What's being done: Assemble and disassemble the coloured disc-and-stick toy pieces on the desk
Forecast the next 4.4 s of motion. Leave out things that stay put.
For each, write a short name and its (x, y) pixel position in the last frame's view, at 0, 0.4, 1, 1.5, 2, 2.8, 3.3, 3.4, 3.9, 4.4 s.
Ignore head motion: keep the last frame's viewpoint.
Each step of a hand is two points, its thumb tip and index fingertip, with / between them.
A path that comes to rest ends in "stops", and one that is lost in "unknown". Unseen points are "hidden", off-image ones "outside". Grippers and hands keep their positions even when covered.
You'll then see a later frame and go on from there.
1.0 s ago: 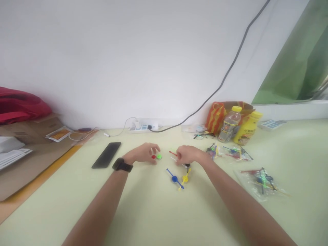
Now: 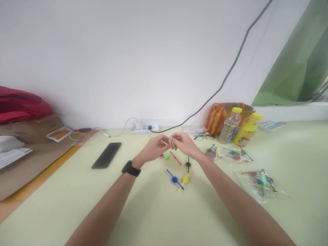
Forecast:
white toy disc: (170, 141) (170, 142) (171, 142) (163, 152) (156, 160) hidden hidden hidden hidden (155, 160)
white toy stick: (168, 143) (170, 142) (173, 140) (174, 159) (172, 158) (169, 156) stops
left hand: (173, 147)/(172, 144) (174, 145)/(173, 143) (173, 144)/(173, 144) (165, 164)/(163, 160) (158, 164)/(158, 160) (163, 163)/(168, 157) (159, 161)/(163, 155) (160, 159)/(163, 153) (165, 158)/(166, 155) (165, 155)/(165, 152)
right hand: (168, 139)/(171, 142) (169, 140)/(169, 139) (171, 145)/(171, 143) (174, 149)/(172, 144) (173, 147)/(173, 143) (188, 168)/(187, 162) (194, 163)/(187, 162) (194, 163)/(187, 161) (193, 160)/(186, 160) (189, 162)/(184, 161)

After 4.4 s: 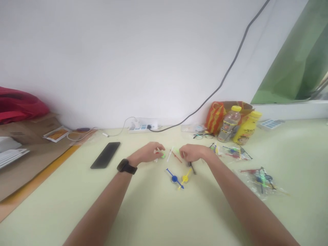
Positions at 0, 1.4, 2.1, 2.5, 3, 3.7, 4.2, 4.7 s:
black toy disc: (189, 163) (169, 143) (169, 142) (167, 142) (169, 144) hidden hidden hidden
black toy stick: (192, 167) (170, 143) (170, 141) (168, 142) (170, 145) (168, 140) (167, 140) (164, 146)
left hand: (165, 154)/(165, 151) (171, 143)/(167, 142) (170, 140)/(169, 141) (170, 142)/(167, 142) (170, 144)/(169, 146) (170, 146)/(169, 147) (167, 154)/(167, 154) (164, 161)/(163, 162)
right hand: (189, 161)/(183, 160) (169, 141)/(170, 140) (169, 137)/(169, 140) (169, 143)/(168, 140) (168, 144)/(170, 145) (168, 143)/(166, 142) (167, 142)/(165, 144) (165, 148)/(164, 153)

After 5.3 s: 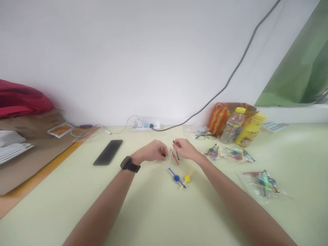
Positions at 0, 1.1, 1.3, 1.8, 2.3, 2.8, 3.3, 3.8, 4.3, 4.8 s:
red toy stick: (175, 159) (171, 162) (170, 163) (169, 162) stops
white toy stick: (171, 156) (168, 160) (167, 162) (167, 162) (167, 162) (167, 162) hidden hidden hidden hidden
black toy stick: (176, 151) (172, 160) (170, 162) stops
blue toy disc: (176, 178) (176, 178) (176, 178) (172, 168) (172, 142) (166, 149) (159, 156) (154, 163) stops
blue toy stick: (177, 178) (177, 178) (177, 178) (174, 170) (172, 140) (172, 144) (170, 157) stops
yellow toy disc: (188, 178) (188, 178) (188, 178) (188, 178) (188, 178) (188, 178) (188, 178) (179, 178) (170, 178) (171, 178)
yellow toy stick: (187, 179) (187, 179) (187, 179) (187, 179) (187, 179) (187, 179) (187, 179) (179, 179) (171, 178) (172, 179)
left hand: (166, 160)/(167, 159) (159, 163)/(164, 154) (160, 162)/(165, 153) (163, 154)/(164, 147) (173, 143)/(171, 144) (171, 144)/(168, 146) (155, 152)/(153, 153) (156, 166)/(156, 162) (170, 181)/(173, 174) (169, 183)/(174, 180)
right hand: (174, 146)/(177, 150) (168, 157)/(168, 155) (168, 157)/(168, 156) (171, 174)/(178, 173) (170, 144)/(171, 149) (173, 143)/(175, 147) (180, 152)/(179, 155) (175, 171)/(172, 166) (169, 170)/(168, 171) (171, 181)/(167, 170)

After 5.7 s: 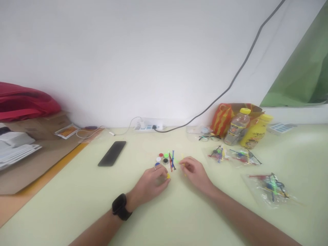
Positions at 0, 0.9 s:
yellow toy disc: (168, 176) (165, 165)
yellow toy stick: (182, 165) (174, 168)
left hand: (167, 179)/(165, 181) (166, 175)/(164, 155)
right hand: (182, 168)/(179, 166) (175, 180)/(172, 162)

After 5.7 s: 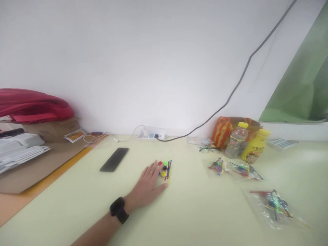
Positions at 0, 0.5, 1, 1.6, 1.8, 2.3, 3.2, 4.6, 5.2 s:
clear plastic toy bag: (216, 166) (216, 166) (216, 166) (209, 166) (206, 166) (200, 174) (221, 161) hidden hidden
black toy stick: hidden hidden hidden hidden hidden (198, 174) (192, 176) (182, 150) (183, 154)
red disc-and-stick toy: hidden hidden hidden hidden hidden (202, 177) (193, 195) stops
left hand: (165, 184)/(164, 165) (165, 183)/(164, 164) (165, 183)/(164, 164) (176, 181)/(180, 164) (183, 168)/(184, 158) (169, 149)/(169, 147) (195, 175)/(193, 169) (181, 148)/(182, 150) (181, 156)/(184, 154)

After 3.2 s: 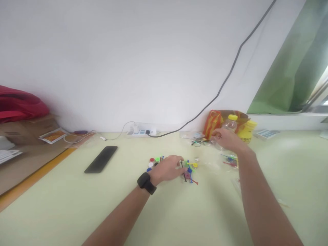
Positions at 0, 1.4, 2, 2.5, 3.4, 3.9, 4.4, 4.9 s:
black toy disc: hidden (172, 146) (173, 148) (171, 160) (164, 160) hidden hidden hidden
black toy stick: (183, 172) (173, 146) (173, 149) (181, 162) stops
yellow toy disc: (195, 165) (195, 165) (195, 165) (195, 165) (194, 173) (192, 153) (189, 147) (179, 144)
yellow toy stick: (195, 165) (195, 165) (195, 165) (195, 165) (194, 171) (192, 154) (189, 145) (181, 142)
left hand: (187, 170)/(185, 164) (172, 143)/(174, 146) (173, 152)/(176, 150) (174, 163)/(178, 163) (164, 164)/(166, 160) (180, 160)/(180, 162) (184, 155)/(183, 156) (179, 150)/(181, 148)
right hand: (216, 139)/(213, 137) (173, 148)/(171, 145) (175, 151)/(176, 150) (180, 162)/(178, 157) (197, 177)/(194, 173) (197, 164)/(196, 163) (191, 153)/(191, 152) (180, 148)/(178, 147)

